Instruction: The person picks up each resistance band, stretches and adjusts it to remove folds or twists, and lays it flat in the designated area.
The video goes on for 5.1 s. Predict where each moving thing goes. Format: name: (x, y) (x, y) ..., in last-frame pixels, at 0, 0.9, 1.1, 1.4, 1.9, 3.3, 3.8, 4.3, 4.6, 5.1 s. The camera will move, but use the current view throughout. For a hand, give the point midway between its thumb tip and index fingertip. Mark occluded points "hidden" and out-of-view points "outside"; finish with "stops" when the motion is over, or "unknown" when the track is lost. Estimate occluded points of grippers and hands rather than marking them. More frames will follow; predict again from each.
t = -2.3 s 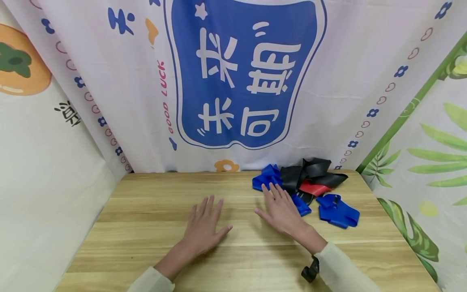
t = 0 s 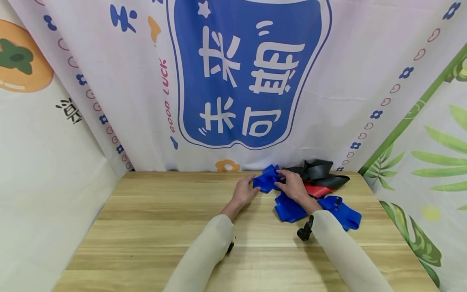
blue resistance band: (266, 179) (268, 182) (267, 183) (269, 182) (263, 184) (251, 180) (248, 183) (246, 186) (251, 183) (252, 186)
left hand: (251, 180) (252, 182) (252, 181) (252, 181) (248, 181) (226, 175) (227, 173) (235, 176) stops

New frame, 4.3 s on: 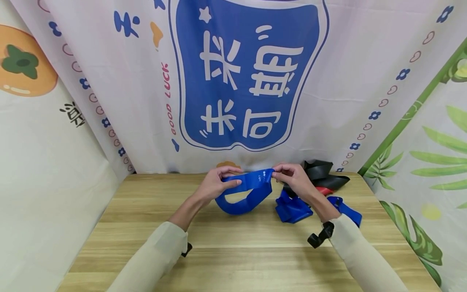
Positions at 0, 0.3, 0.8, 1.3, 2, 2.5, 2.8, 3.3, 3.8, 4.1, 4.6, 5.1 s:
blue resistance band: (247, 187) (252, 184) (253, 187) (250, 187) (248, 187) (244, 186) (243, 187) (242, 190) (243, 189) (242, 185) (238, 180) (232, 185)
left hand: (236, 177) (235, 176) (236, 175) (239, 172) (237, 165) (238, 159) (238, 157) (236, 156) (236, 160) (236, 158) (229, 149) (217, 147)
right hand: (264, 174) (265, 175) (262, 178) (257, 180) (254, 184) (251, 185) (250, 186) (249, 187) (244, 192) (240, 195) stops

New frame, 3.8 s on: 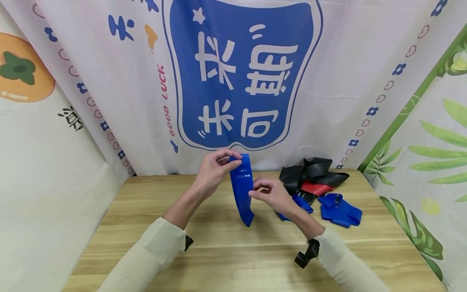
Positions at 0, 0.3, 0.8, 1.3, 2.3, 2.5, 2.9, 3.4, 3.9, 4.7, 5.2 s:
blue resistance band: (242, 188) (240, 185) (236, 180) (230, 185) (211, 198) (209, 201) (199, 205) (186, 211) (177, 219) (165, 229) (163, 232)
left hand: (234, 160) (234, 157) (226, 149) (215, 148) (201, 156) (198, 158) (190, 164) (181, 170) (172, 178) (164, 188) (164, 193)
right hand: (242, 191) (239, 194) (236, 197) (236, 195) (211, 225) (206, 228) (194, 232) (177, 240) (165, 249) (148, 259) (148, 265)

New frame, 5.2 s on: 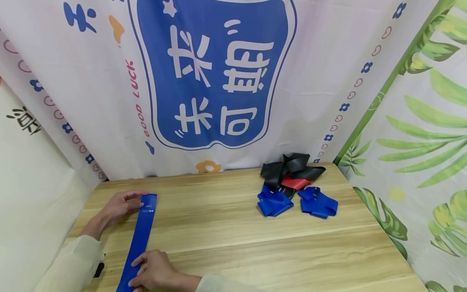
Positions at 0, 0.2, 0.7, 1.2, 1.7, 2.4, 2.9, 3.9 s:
left hand: (140, 198) (141, 198) (142, 200) (141, 197) (142, 192) (161, 192) (179, 199) (203, 209)
right hand: (124, 277) (124, 278) (126, 278) (127, 277) (135, 267) (158, 259) (177, 253) (223, 237)

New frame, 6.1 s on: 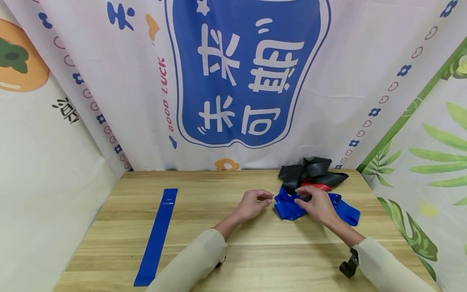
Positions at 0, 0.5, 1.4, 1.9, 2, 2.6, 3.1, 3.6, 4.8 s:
blue resistance band: (289, 205) (289, 205) (291, 208) (291, 208) (290, 208) (287, 207) (280, 201) (271, 195) (261, 184)
left hand: (265, 198) (271, 200) (277, 209) (273, 208) (272, 207) (265, 200) (253, 188) (246, 176) (236, 153)
right hand: (289, 196) (284, 193) (288, 198) (289, 198) (289, 198) (288, 200) (289, 199) (283, 202) (278, 203)

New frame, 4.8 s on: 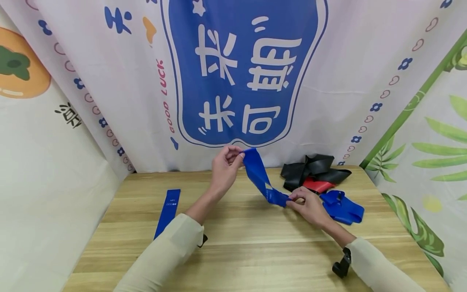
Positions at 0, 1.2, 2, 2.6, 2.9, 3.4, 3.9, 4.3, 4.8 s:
blue resistance band: (263, 182) (250, 184) (247, 181) (246, 179) (247, 178) (248, 177) (249, 180) stops
left hand: (237, 153) (223, 143) (216, 142) (211, 145) (210, 147) (210, 149) stops
right hand: (280, 202) (270, 208) (264, 211) (268, 204) (273, 199) (279, 193) (281, 192) (278, 199) (271, 203)

